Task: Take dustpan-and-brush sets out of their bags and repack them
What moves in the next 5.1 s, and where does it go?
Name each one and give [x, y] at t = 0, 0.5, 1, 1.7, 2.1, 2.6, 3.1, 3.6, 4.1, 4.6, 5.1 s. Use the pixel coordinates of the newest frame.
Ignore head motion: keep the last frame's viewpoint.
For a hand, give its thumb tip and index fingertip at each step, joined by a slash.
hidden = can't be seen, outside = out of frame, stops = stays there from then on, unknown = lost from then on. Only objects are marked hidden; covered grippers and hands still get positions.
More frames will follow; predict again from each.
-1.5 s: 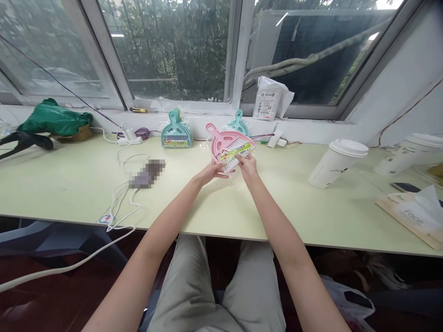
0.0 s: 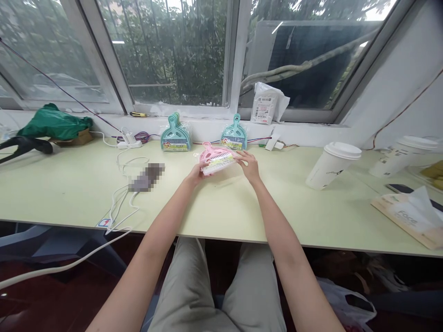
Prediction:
bagged pink dustpan-and-brush set: [218, 158] [223, 162] [231, 154] [233, 136] stops
left hand: [209, 164]/[213, 160] [217, 169]/[219, 167] unknown
right hand: [237, 161]/[234, 158] [237, 166]/[239, 158] [244, 164]/[246, 156] [244, 144]/[247, 136] [242, 143]/[251, 135] [237, 150]/[237, 141] [228, 172]/[226, 168] [230, 156]/[230, 149] [234, 152]/[233, 144] [236, 150]/[233, 143] [233, 151]/[230, 153]

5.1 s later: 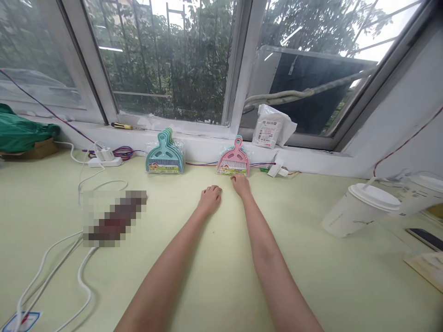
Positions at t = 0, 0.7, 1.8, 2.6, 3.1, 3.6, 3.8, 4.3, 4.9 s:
light blue dustpan: [164, 157] [164, 157] [164, 157] [167, 158] [166, 159] [183, 170] [218, 186] [230, 196] [230, 201]
light blue hand brush: [164, 158] [164, 158] [164, 158] [168, 159] [166, 160] [183, 170] [218, 185] [228, 193] [228, 198]
colorful paper label card: [163, 169] [163, 169] [163, 169] [169, 170] [164, 171] [181, 180] [219, 199] [240, 214] [246, 225]
clear plastic bag: [164, 154] [164, 154] [164, 154] [167, 156] [166, 158] [182, 169] [217, 185] [227, 196] [224, 199]
left hand: [218, 196]/[223, 191] [219, 196]/[223, 192] [219, 197]/[223, 193] [158, 168]/[153, 156] [157, 167]/[146, 161] [177, 169]/[175, 166] [204, 186]/[205, 183] [225, 204]/[217, 193] [208, 195]/[210, 196]

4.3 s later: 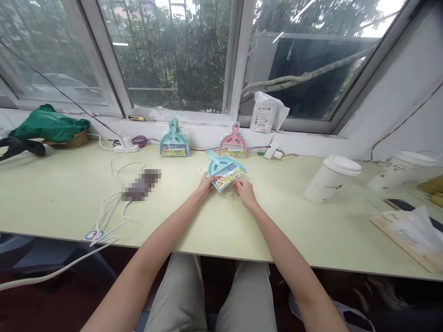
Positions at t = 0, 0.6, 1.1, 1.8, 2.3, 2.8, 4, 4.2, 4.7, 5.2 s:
light blue dustpan: [226, 172] [226, 175] [240, 172] [215, 173] [228, 182] [225, 184] [214, 188] [222, 193] [240, 196] [238, 194]
light blue hand brush: [224, 170] [224, 173] [237, 170] [214, 173] [227, 182] [246, 178] [249, 191] [243, 193] [241, 195] [238, 194]
colorful paper label card: [229, 179] [230, 182] [240, 180] [267, 189] stops
clear plastic bag: [223, 171] [220, 173] [167, 170] [170, 168] stops
left hand: [220, 175]/[214, 169] [207, 169]/[209, 171] [157, 166]/[137, 164] [200, 169]/[204, 170] [223, 177]/[225, 172] [214, 175]/[217, 179] [199, 179]/[198, 182] [211, 185]/[208, 190] [222, 191]/[226, 189] [224, 185]/[227, 173]
right hand: [233, 178]/[231, 187] [233, 178]/[237, 175] [244, 178]/[248, 177] [272, 174]/[252, 181] [235, 179]/[234, 175] [247, 172]/[240, 178] [247, 182]/[249, 181] [241, 184]/[243, 183] [232, 190]/[232, 189] [232, 185]/[234, 184]

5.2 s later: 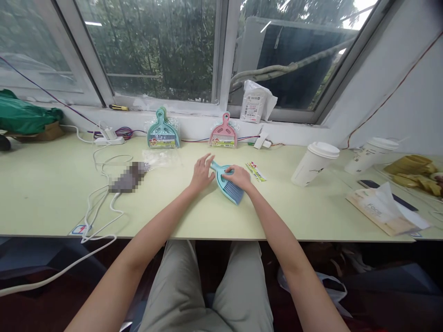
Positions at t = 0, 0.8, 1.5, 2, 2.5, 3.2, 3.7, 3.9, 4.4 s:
light blue dustpan: [229, 183] [202, 162] [208, 166] [213, 165] [218, 165] [220, 171] [217, 173] [214, 173] [220, 168]
light blue hand brush: [229, 183] [202, 162] [208, 166] [211, 162] [216, 163] [217, 169] [214, 171] [211, 172] [217, 167]
colorful paper label card: [255, 172] [230, 173] [221, 170] [214, 168] [222, 171] [222, 175] [219, 177] [215, 176] [222, 171]
clear plastic bag: [162, 158] [162, 158] [162, 158] [162, 158] [162, 158] [182, 167] [170, 164] [181, 165] [179, 167]
left hand: [216, 173]/[219, 162] [198, 163]/[194, 159] [206, 166]/[203, 162] [214, 174]/[209, 163] [211, 168]/[206, 159] [196, 174]/[197, 167] [186, 166]/[190, 167] [198, 165]/[200, 166] [193, 162]/[196, 163]
right hand: [224, 174]/[226, 173] [237, 173]/[230, 174] unknown

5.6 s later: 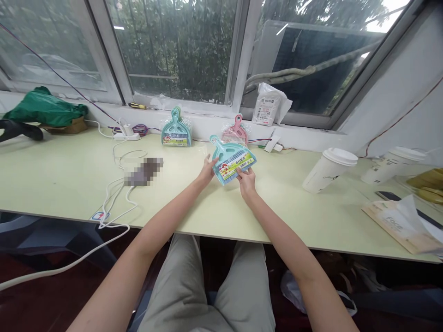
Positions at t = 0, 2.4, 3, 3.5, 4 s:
light blue dustpan: [231, 160] [229, 154] [237, 155] [222, 157] [230, 161]
colorful paper label card: [235, 166] [234, 162] [239, 163] [223, 162] [232, 170]
clear plastic bag: [223, 158] [228, 153] [237, 154] [223, 156] [230, 160]
right hand: [237, 167]/[242, 164] [235, 165]/[238, 162] [240, 164]/[243, 162] [242, 171]/[241, 162] [247, 165]/[247, 163]

